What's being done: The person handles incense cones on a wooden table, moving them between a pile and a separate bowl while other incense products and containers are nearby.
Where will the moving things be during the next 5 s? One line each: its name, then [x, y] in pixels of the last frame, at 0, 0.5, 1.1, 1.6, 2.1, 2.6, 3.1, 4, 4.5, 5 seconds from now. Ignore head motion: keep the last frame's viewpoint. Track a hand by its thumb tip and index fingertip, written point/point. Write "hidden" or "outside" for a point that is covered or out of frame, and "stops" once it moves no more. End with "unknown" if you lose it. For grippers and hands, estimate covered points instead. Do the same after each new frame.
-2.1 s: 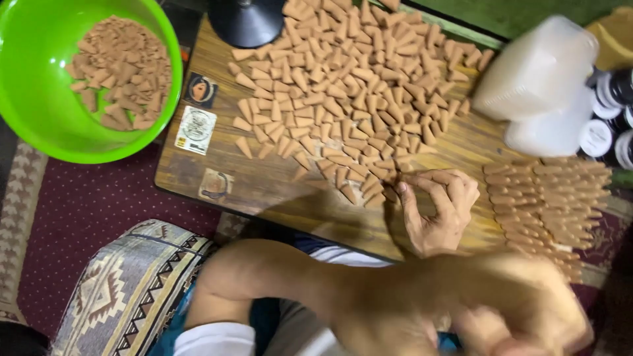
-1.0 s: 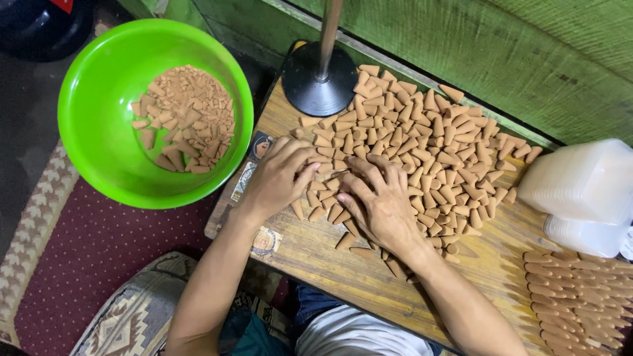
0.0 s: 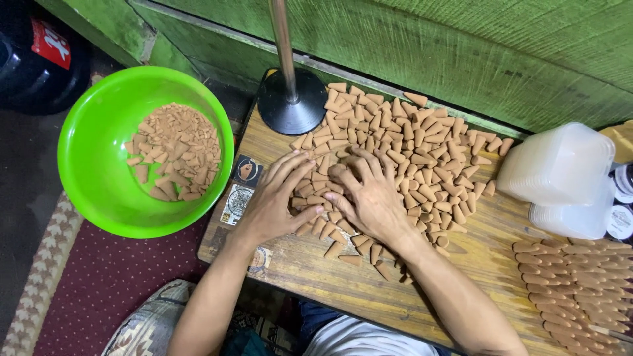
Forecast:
tan incense cone: hidden hidden [332, 126] [414, 185] [547, 321] outside outside outside stops
left hand: [324, 212]/[317, 164] [326, 147]/[321, 131] [330, 132]/[329, 123] [406, 190]/[412, 177] [539, 321]/[549, 315] outside outside outside outside outside
right hand: [324, 198]/[331, 172] [347, 166]/[355, 160] [340, 140]/[333, 126] [421, 212]/[420, 185] [534, 347]/[554, 322] outside outside outside outside outside

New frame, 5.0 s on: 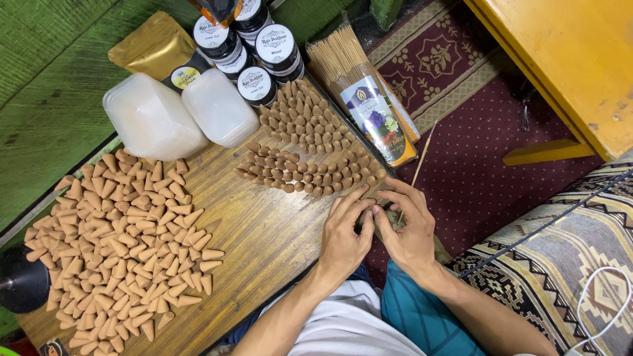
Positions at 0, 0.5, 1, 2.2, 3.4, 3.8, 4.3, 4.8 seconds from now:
tan incense cone: hidden hidden hidden hidden [178, 273] [303, 235] [354, 203] [358, 199]
left hand: [369, 212]/[374, 203] [360, 217]/[364, 205] [233, 270]/[235, 255] [72, 285]/[65, 281] [176, 281]/[172, 273] [297, 241]/[294, 234] [351, 209]/[353, 203] [355, 210]/[354, 209]
right hand: [376, 207]/[377, 194] [368, 213]/[369, 201] [253, 256]/[250, 241] [80, 276]/[82, 267] [187, 276]/[183, 270] [302, 243]/[297, 232] [360, 219]/[358, 204] [362, 222]/[360, 206]

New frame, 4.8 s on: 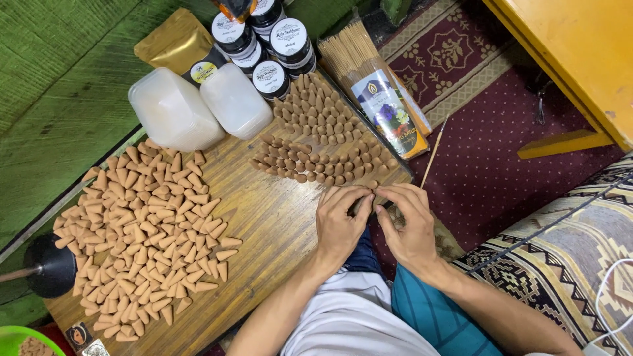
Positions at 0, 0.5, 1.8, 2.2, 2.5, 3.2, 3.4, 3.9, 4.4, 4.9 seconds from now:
tan incense cone: hidden hidden hidden hidden hidden hidden hidden [77, 284] [176, 262] [320, 227]
left hand: [371, 195]/[371, 194] [371, 196]/[373, 190] [335, 222]/[336, 209] [216, 274]/[214, 264] [108, 291]/[100, 284] [91, 282]/[80, 277] [91, 281]/[84, 276] [88, 287]/[78, 281] [178, 267]/[170, 260] [320, 231]/[319, 220]
right hand: [378, 207]/[376, 190] [376, 205]/[376, 185] [351, 223]/[351, 206] [220, 256]/[211, 247] [116, 284]/[105, 279] [101, 258]/[94, 254] [101, 259]/[97, 254] [83, 288]/[83, 284] [183, 267]/[183, 257] [319, 233]/[320, 222]

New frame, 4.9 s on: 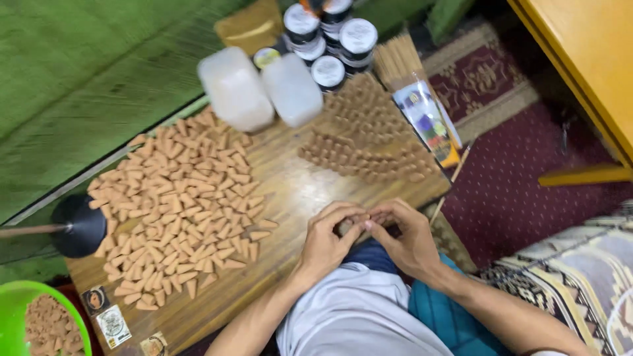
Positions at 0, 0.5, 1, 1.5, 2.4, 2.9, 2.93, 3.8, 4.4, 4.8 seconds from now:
tan incense cone: [367, 218] [411, 190] [411, 184] stops
left hand: [366, 221]/[367, 210] [408, 198]/[409, 188] [405, 192]/[403, 187] [405, 194]/[407, 193] stops
right hand: [363, 225]/[366, 214] [411, 197]/[412, 190] [414, 194]/[415, 185] [413, 196]/[412, 191] [413, 197]/[413, 191] [413, 197]/[412, 193] [413, 197]/[412, 193] [430, 194]/[447, 180] [432, 189]/[447, 175] [427, 183]/[431, 167]

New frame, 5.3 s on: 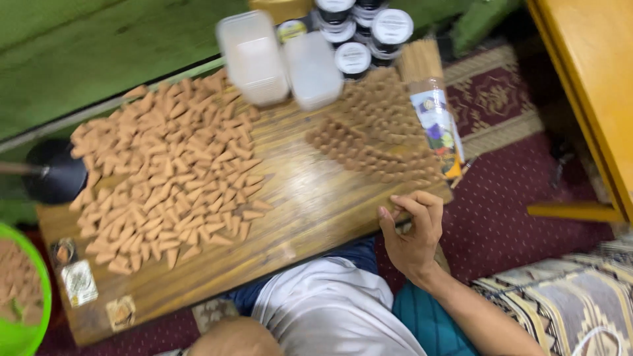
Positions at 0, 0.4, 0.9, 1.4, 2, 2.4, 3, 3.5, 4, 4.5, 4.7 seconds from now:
right hand: [386, 205]/[395, 196] [297, 208]/[299, 194] [188, 177]/[185, 168] [188, 176]/[181, 167] [181, 169]/[175, 158] [176, 171]/[171, 165] [174, 180]/[172, 176] [174, 145]/[166, 126] [196, 151]/[192, 124] [174, 124]/[177, 100] [176, 132]/[184, 110]

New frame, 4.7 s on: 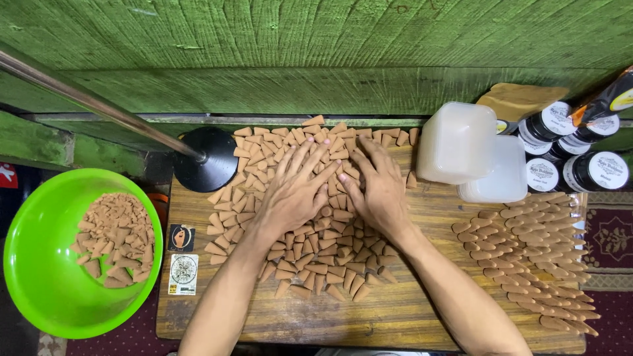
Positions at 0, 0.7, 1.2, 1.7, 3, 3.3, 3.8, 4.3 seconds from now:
tan incense cone: hidden hidden [354, 136] [361, 186] [567, 348] stops
left hand: [324, 185]/[340, 161] [323, 186]/[327, 149] [323, 185]/[324, 148] [350, 206]/[344, 180] outside outside/[564, 353] outside/[558, 345] outside/[560, 345]
right hand: [341, 175]/[353, 155] [362, 145]/[357, 136] [351, 159]/[354, 145] [370, 197]/[373, 174] [553, 349]/[564, 345] [556, 349]/[564, 348] [557, 351]/[569, 347] [556, 348]/[569, 345]

